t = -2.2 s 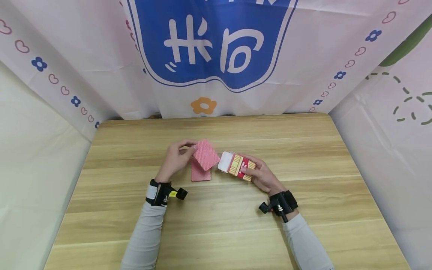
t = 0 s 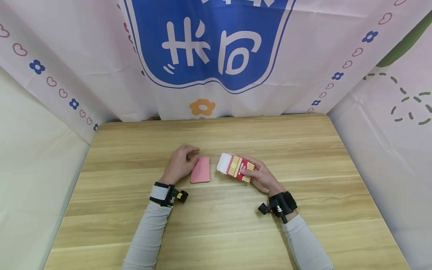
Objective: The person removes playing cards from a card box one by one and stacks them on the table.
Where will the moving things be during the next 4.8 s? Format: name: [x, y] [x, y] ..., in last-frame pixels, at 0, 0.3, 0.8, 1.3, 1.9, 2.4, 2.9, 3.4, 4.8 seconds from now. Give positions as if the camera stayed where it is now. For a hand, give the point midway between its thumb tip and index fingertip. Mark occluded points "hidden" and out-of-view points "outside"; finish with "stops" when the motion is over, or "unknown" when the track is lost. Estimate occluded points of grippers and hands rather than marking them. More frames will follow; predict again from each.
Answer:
pink-backed playing card: hidden hidden hidden hidden [227, 163] [219, 159] [202, 163] [201, 167] [201, 169]
left hand: [194, 154] [204, 152] [220, 163] [222, 164] [215, 161] [202, 152] [192, 152] [194, 155] [196, 158]

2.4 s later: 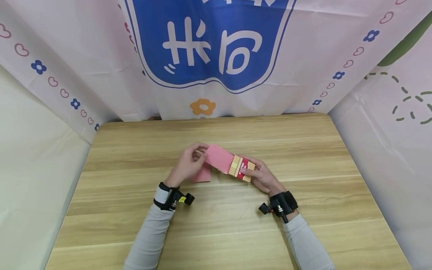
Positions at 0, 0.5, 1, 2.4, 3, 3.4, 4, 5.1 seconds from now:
pink-backed playing card: [219, 158] [203, 162] [202, 166] [202, 168] [198, 169] stops
left hand: [203, 152] [193, 151] [194, 155] [197, 157] [206, 154] [220, 162] [223, 165] [203, 150]

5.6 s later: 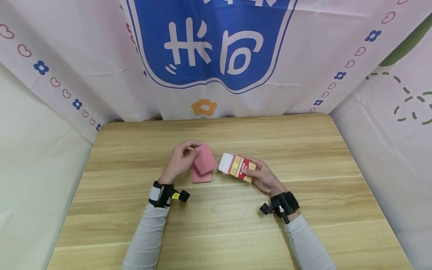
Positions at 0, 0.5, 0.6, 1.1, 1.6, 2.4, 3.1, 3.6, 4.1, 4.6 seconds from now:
pink-backed playing card: [205, 160] [204, 166] [203, 168] stops
left hand: [195, 148] [197, 155] [197, 155] [198, 157] [199, 157] [199, 158] [211, 154] [222, 163] stops

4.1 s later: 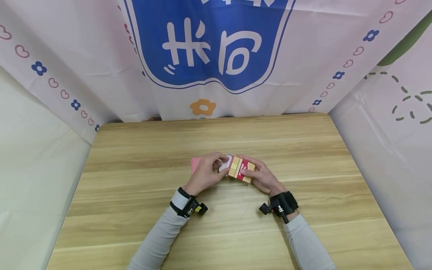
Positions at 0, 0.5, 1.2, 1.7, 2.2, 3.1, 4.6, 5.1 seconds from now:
pink-backed playing card: hidden [227, 164] [219, 161] [204, 159] [199, 166] stops
left hand: [222, 165] [219, 164] [206, 156] [193, 149] [193, 154] [195, 157] [207, 153] [222, 164]

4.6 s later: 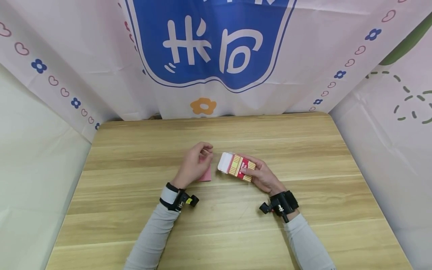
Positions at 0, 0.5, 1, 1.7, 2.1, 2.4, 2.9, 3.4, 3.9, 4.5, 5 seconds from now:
pink-backed playing card: hidden hidden hidden [226, 162] [220, 160] [209, 157] [197, 162] [198, 167] stops
left hand: [207, 152] [222, 163] [223, 165] [216, 160] [206, 156] [198, 149] [194, 150] [195, 155] [196, 156] [197, 157] [198, 152]

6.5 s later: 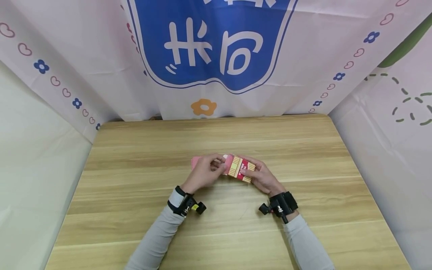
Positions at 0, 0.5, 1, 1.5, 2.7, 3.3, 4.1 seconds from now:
pink-backed playing card: [228, 164] [221, 161] [203, 160] [201, 167] [202, 168] [202, 169] [208, 178]
left hand: [220, 165] [207, 157] [192, 149] [194, 155] [195, 156] [195, 157] [211, 157]

